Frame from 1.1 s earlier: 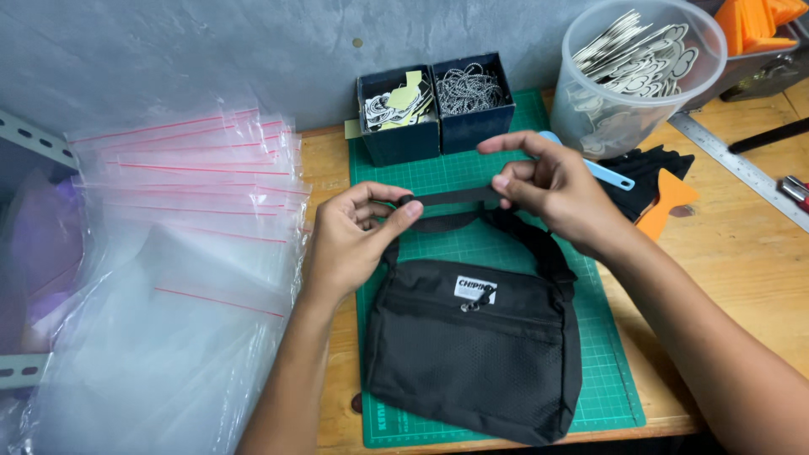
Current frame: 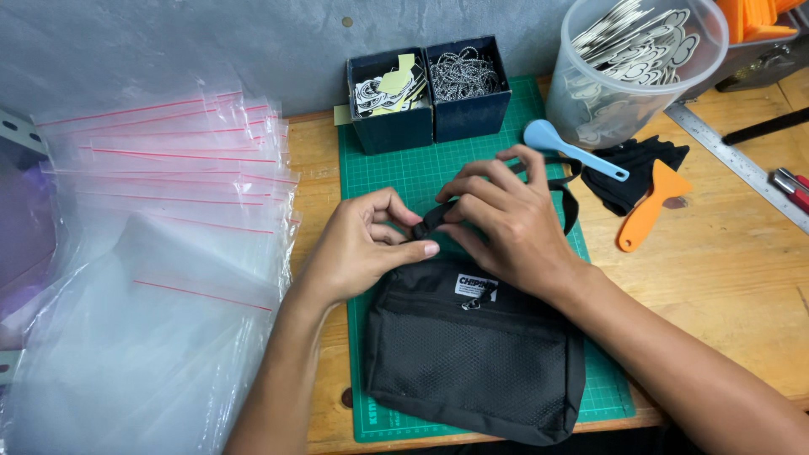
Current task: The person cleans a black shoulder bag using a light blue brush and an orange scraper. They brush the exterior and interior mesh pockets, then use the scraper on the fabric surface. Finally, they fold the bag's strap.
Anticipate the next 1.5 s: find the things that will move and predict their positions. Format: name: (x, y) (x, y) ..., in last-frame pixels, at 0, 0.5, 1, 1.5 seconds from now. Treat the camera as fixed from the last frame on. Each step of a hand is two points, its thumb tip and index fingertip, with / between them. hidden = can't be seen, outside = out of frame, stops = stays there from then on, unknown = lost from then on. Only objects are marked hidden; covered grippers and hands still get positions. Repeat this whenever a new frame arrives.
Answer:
black shoulder bag with strap: (474, 348) (470, 346) (467, 347) (459, 330)
left hand: (432, 253)/(416, 227) (383, 230)/(372, 220) (390, 222)/(383, 218) (352, 223)/(355, 210)
right hand: (439, 219)/(453, 220) (472, 206)/(471, 195) (487, 222)/(482, 205) (505, 211)/(499, 205)

